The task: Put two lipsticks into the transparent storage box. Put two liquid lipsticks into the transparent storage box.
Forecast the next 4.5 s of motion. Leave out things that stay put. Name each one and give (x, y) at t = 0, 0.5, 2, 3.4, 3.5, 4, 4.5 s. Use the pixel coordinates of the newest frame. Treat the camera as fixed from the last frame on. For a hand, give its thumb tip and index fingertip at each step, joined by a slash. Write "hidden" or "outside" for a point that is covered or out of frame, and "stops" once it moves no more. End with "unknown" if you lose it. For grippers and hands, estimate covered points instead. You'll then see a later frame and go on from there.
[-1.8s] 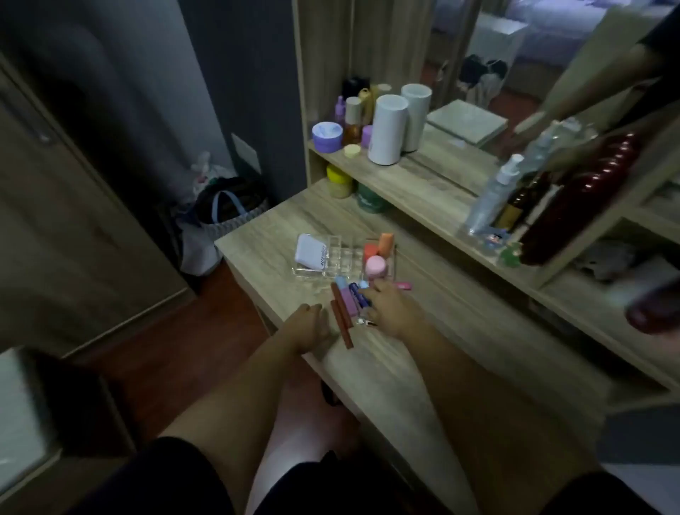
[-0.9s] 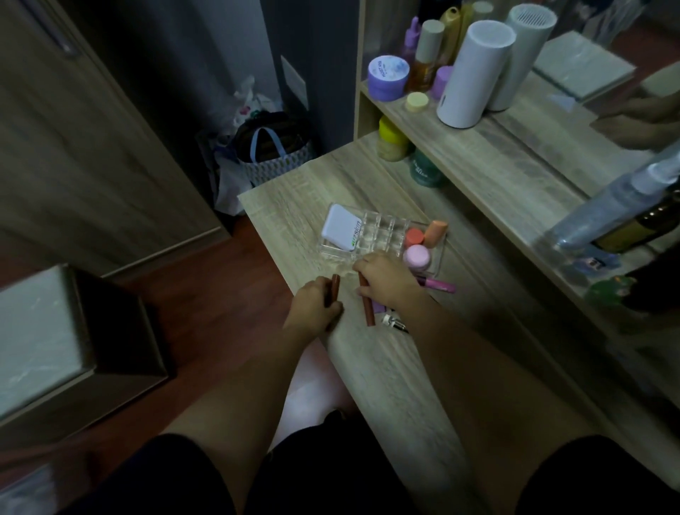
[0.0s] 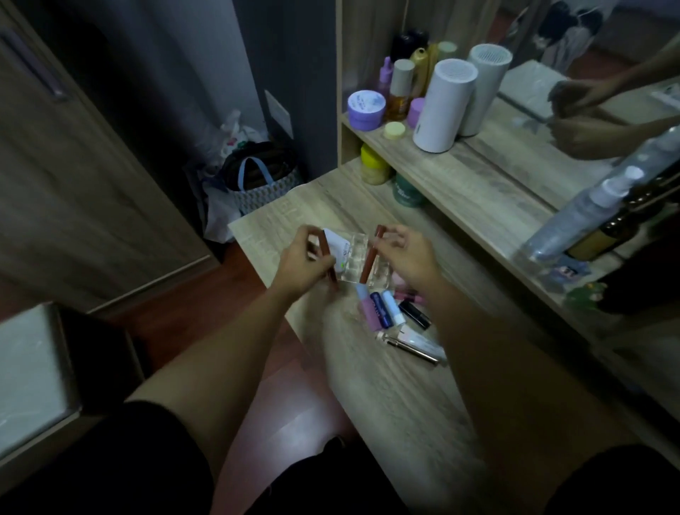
slim red-brown lipstick: (326, 255) (355, 230) stops
slim red-brown lipstick: (372, 255) (380, 230) (375, 235) stops
purple liquid lipstick with blue cap: (368, 308) (368, 308) (368, 308) (336, 265) (337, 262) (347, 236) (351, 246)
metallic liquid lipstick with silver cap: (409, 349) (409, 349) (409, 349) (398, 287) (402, 280) (402, 228) (393, 234)
left hand: (331, 258)/(324, 238) (355, 220)/(352, 216) (355, 287)/(361, 281) (342, 247)/(348, 256) (338, 234)/(348, 251) (341, 226)/(339, 227) (353, 248)/(350, 244)
right hand: (374, 241)/(380, 230) (384, 227)/(385, 216) (400, 310)/(398, 305) (404, 279)/(408, 259) (410, 269)/(410, 252) (407, 224)/(412, 210) (396, 234)/(399, 220)

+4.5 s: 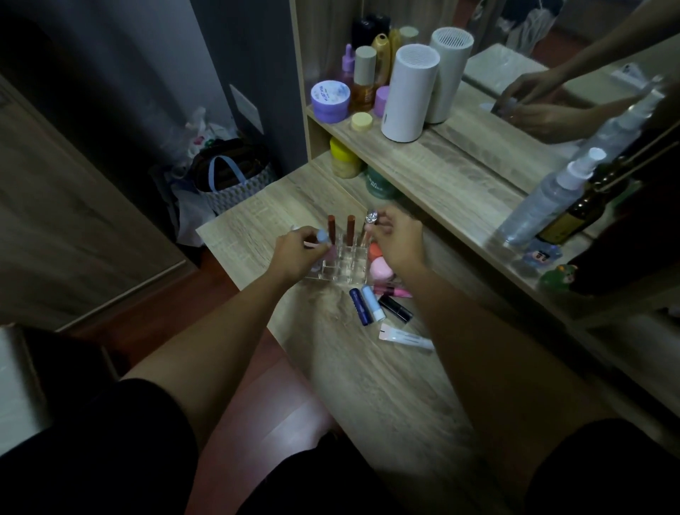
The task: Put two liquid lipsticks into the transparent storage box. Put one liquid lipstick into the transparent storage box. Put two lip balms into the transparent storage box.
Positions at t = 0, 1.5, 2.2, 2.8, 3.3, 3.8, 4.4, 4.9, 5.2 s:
white cosmetic tube: (406, 338) (406, 338) (388, 342) (325, 256) (343, 239) (347, 250) stops
pink liquid lipstick: (391, 291) (391, 291) (415, 291) (392, 247) (373, 238) (366, 245) stops
dark blue lip balm: (360, 307) (360, 307) (360, 307) (360, 307) (360, 307) (360, 307) (360, 307) (360, 307) (344, 317)
left hand: (327, 245)/(325, 241) (376, 354)/(385, 341) (369, 351)/(371, 336) (319, 251)/(317, 244) (339, 225)/(340, 221) (346, 238)/(346, 232) (341, 242)/(338, 237) (340, 310)/(354, 299) (340, 305)/(332, 301)
right hand: (370, 228)/(373, 214) (414, 300)/(402, 284) (416, 303)/(409, 285) (387, 249)/(389, 231) (374, 246)/(377, 230) (368, 254)/(370, 240) (375, 268)/(378, 258) (372, 306)/(371, 297) (363, 303)/(366, 292)

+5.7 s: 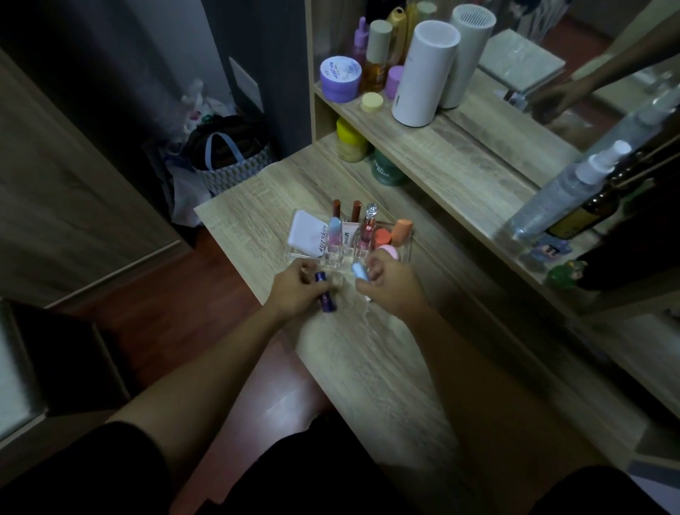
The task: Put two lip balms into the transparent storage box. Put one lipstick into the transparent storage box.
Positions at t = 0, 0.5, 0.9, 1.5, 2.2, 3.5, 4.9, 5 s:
dark blue lip balm: (324, 292) (326, 242) (328, 248) (333, 249) stops
light blue lip balm: (361, 275) (353, 244) (350, 252) stops
black lipstick: (395, 298) (395, 298) (395, 298) (390, 296) (377, 256) (366, 254) stops
left hand: (329, 284)/(318, 272) (324, 249)/(322, 238) (330, 257)/(328, 245) (336, 296)/(333, 288) (344, 317)/(341, 289) (342, 320)/(340, 291) (313, 260)/(302, 230) (312, 260)/(302, 230)
right hand: (359, 282)/(366, 267) (350, 253)/(357, 240) (350, 262)/(353, 250) (386, 298)/(395, 280) (380, 259)/(385, 238) (365, 261)/(372, 246) (365, 275)/(406, 238) (366, 276)/(405, 238)

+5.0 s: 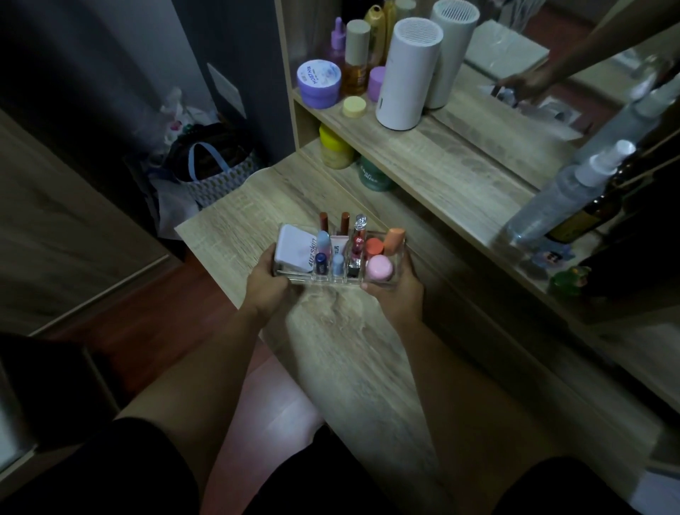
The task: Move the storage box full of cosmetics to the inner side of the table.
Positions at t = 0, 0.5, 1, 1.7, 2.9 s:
transparent storage box: (339, 258) (352, 266) (420, 314) (497, 381) (511, 376)
left hand: (302, 277)/(290, 245) (307, 281)/(300, 247) (352, 309)/(361, 275) (429, 352)/(442, 322) (448, 366)/(439, 311)
right hand: (360, 289)/(398, 246) (374, 300)/(411, 262) (430, 356)/(497, 326) (500, 424)/(583, 419) (511, 427)/(590, 425)

